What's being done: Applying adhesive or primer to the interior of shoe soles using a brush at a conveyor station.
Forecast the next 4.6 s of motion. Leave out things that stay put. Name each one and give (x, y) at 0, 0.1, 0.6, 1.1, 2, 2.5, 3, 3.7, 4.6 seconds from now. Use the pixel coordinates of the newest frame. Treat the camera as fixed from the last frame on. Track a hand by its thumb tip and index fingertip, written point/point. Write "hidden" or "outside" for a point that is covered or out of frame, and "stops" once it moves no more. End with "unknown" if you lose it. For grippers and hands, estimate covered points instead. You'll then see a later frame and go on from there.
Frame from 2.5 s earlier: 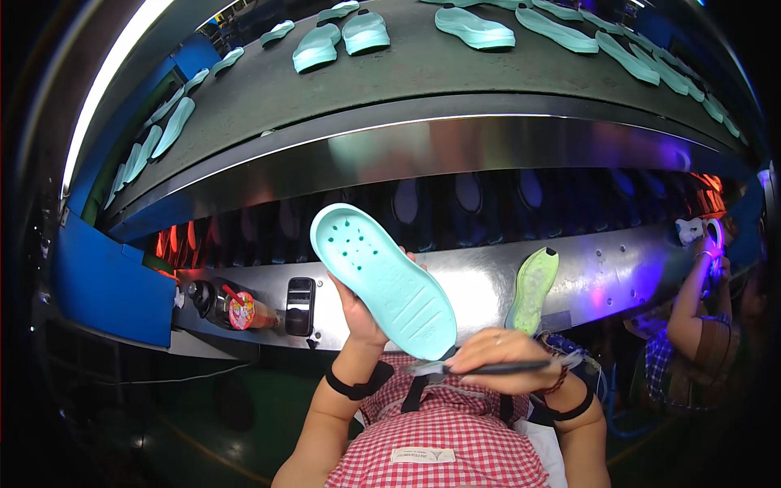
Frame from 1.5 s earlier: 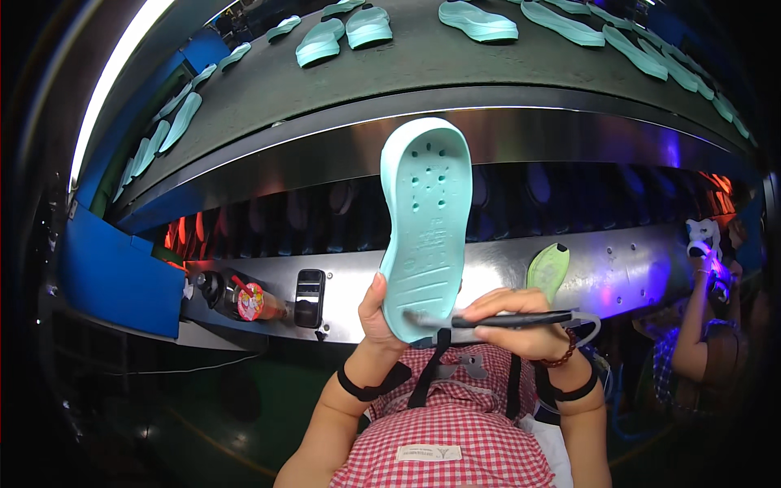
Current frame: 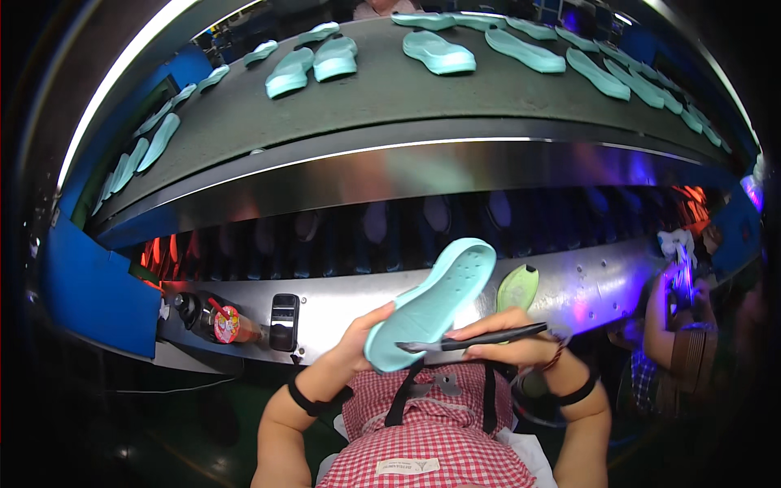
black-handled glue brush: (476, 340) (476, 319) (503, 331) (513, 297) (508, 305) (533, 306) (529, 299) (472, 317) (482, 320)
light blue shoe sole: (431, 305) (442, 297) (373, 256) (189, 118) (185, 130) stops
light blue shoe sole: (289, 72) (289, 72) (289, 72) (289, 72) (316, 104) (341, 136) (403, 308) (435, 301) (450, 303)
light blue shoe sole: (334, 57) (334, 57) (334, 57) (334, 57) (388, 70) (439, 68) stops
left hand: (394, 304)/(422, 300) (403, 301)/(435, 297) (312, 298)/(349, 276) (174, 134)/(203, 121) (380, 92)/(363, 88) (306, 178)/(293, 170) (396, 278)/(436, 272) (417, 285)/(442, 278) (424, 286)/(455, 278)
right hand: (471, 353)/(454, 337) (470, 330)/(459, 317) (500, 340)/(490, 325) (510, 300)/(504, 288) (507, 310)/(499, 304) (539, 301)/(526, 295) (526, 298)/(525, 286) (499, 295)/(497, 281) (491, 302)/(488, 288)

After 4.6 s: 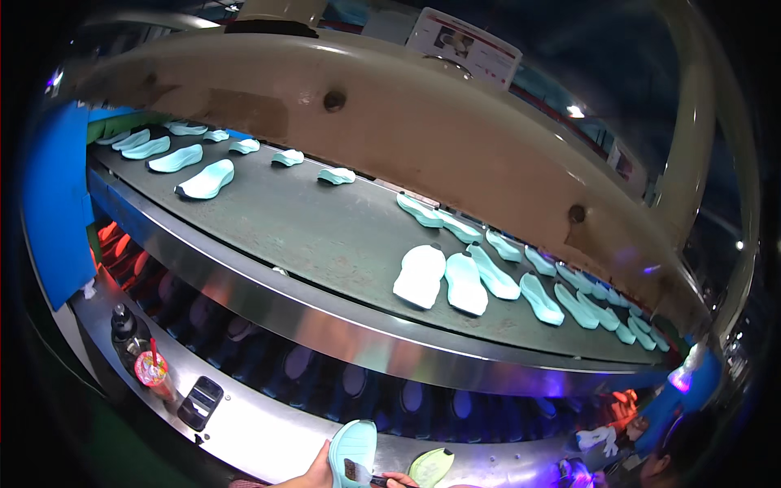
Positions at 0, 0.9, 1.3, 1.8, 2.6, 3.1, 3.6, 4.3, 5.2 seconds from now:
black-handled glue brush: (378, 479) (385, 485) (406, 468) (387, 446) (408, 483) (415, 486) (415, 482) outside outside
light blue shoe sole: (354, 456) (355, 467) (364, 462) (360, 463) (355, 454) (330, 422) (327, 420) (331, 425) (403, 472)
left hand: (335, 435)/(364, 439) (327, 440)/(362, 451) (328, 430)/(376, 441) (325, 433)/(370, 440) (310, 420)/(368, 429) (275, 402)/(343, 397) (271, 400)/(338, 393) (275, 400)/(346, 398) (372, 456)/(389, 464)
right hand: (391, 467)/(391, 455) (381, 484)/(381, 474) (395, 473)/(394, 462) (375, 449)/(378, 440) outside/(389, 477) outside/(397, 481) outside/(393, 482) outside outside

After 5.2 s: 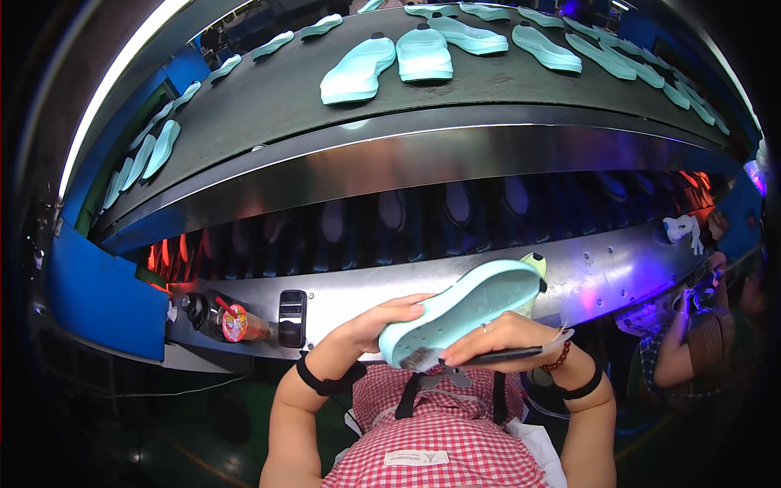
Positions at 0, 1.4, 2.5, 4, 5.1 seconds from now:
black-handled glue brush: (482, 357) (492, 328) (478, 333) (494, 340) (520, 306)
light blue shoe sole: (459, 311) (418, 305) (415, 252) (461, 310) (264, 174)
left hand: (415, 303)/(445, 303) (364, 282)/(424, 266) (363, 294)/(420, 264) (433, 306)/(445, 306) (221, 222)/(267, 186)
right hand: (474, 368)/(459, 360) (467, 348)/(462, 333) (473, 337)/(463, 322) (511, 346)/(490, 349) (516, 315)/(512, 298)

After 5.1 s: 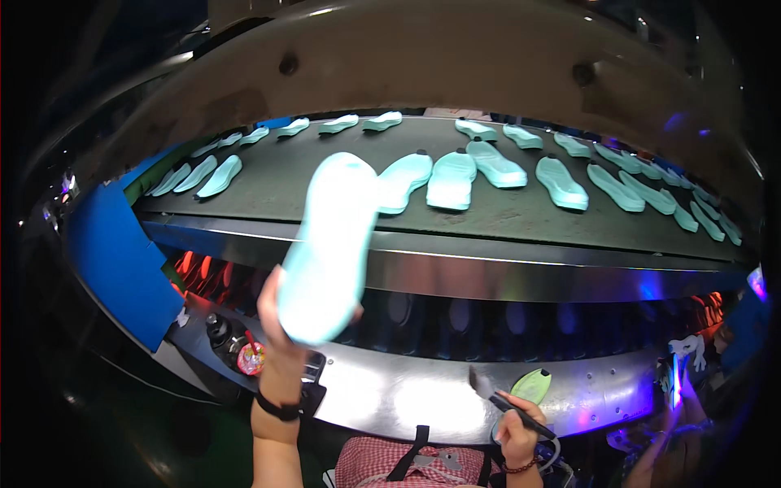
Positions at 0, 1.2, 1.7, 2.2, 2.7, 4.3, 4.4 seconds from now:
black-handled glue brush: (512, 409) (496, 406) (479, 379) (488, 396) (490, 426) (507, 443) (509, 440)
light blue shoe sole: (328, 249) (273, 181) stops
light blue shoe sole: (403, 182) (426, 387) (448, 408) (442, 405) (414, 382) (456, 405) (455, 402)
left hand: (279, 274)/(327, 259) (392, 384)/(422, 377) (411, 386)/(454, 385) (399, 379)/(448, 379) (367, 368)/(429, 361) (419, 389)/(442, 398) (414, 386)/(438, 396)
right hand: (507, 415)/(506, 401) (486, 411)/(483, 396) (463, 385)/(464, 374) (468, 411)/(466, 397) (464, 437)/(458, 423) (493, 451)/(481, 443) (494, 454)/(482, 446)

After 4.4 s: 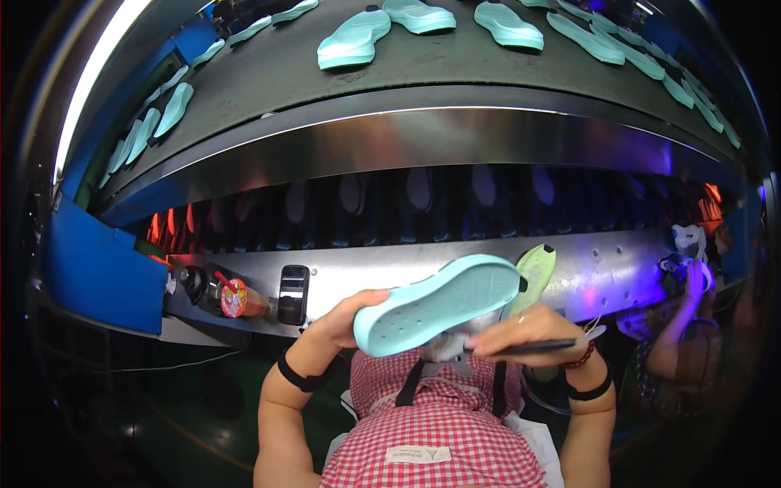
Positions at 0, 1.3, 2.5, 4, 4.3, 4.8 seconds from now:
black-handled glue brush: (510, 348) (465, 365) (472, 339) (502, 336) (499, 288) (528, 290)
light blue shoe sole: (437, 305) (386, 279) hidden (431, 299) (441, 282) (299, 147)
left hand: (385, 291)/(419, 296) (334, 263)/(391, 239) unknown
right hand: (495, 366)/(478, 359) (439, 370)/(432, 356) (453, 355)/(438, 342) (496, 345)/(480, 335) (488, 291)/(480, 278) (526, 298)/(518, 280)

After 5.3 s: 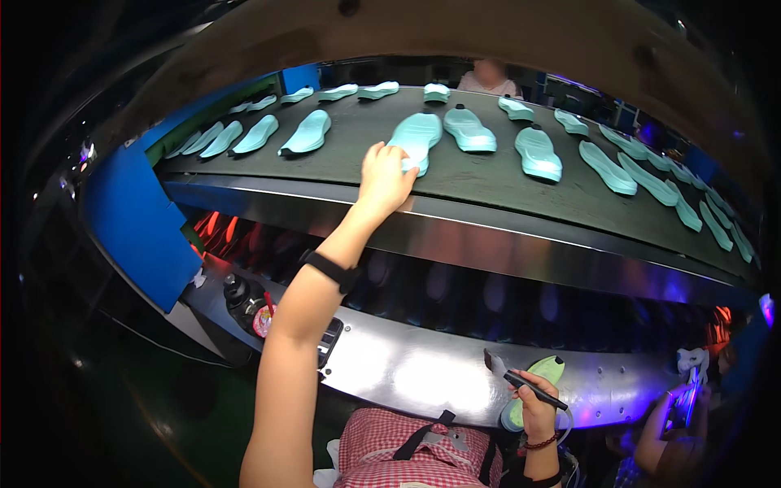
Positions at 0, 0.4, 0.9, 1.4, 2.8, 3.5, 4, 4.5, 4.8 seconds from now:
black-handled glue brush: (527, 386) (535, 382) (500, 365) (481, 420) (484, 406) (508, 426) (512, 422) (493, 375) (467, 430)
light blue shoe sole: (414, 143) (388, 220) (458, 380) (442, 366) (458, 322) (472, 380) (455, 368) (444, 377) (429, 360)
left hand: (416, 172)/(404, 156) (341, 278)/(365, 262) (417, 350)/(474, 365) (405, 341)/(456, 349) (409, 346)/(457, 345) (448, 375)/(462, 380) (403, 350)/(427, 359) (403, 342)/(457, 347) (383, 335)/(442, 338)
right hand: (521, 388)/(521, 373) (527, 386)/(530, 374) (488, 368)/(487, 357) (466, 428)/(463, 416) (473, 409)/(469, 395) (493, 432)/(478, 424) (499, 428)/(491, 417) (476, 381)/(477, 368) (456, 426)/(454, 417)

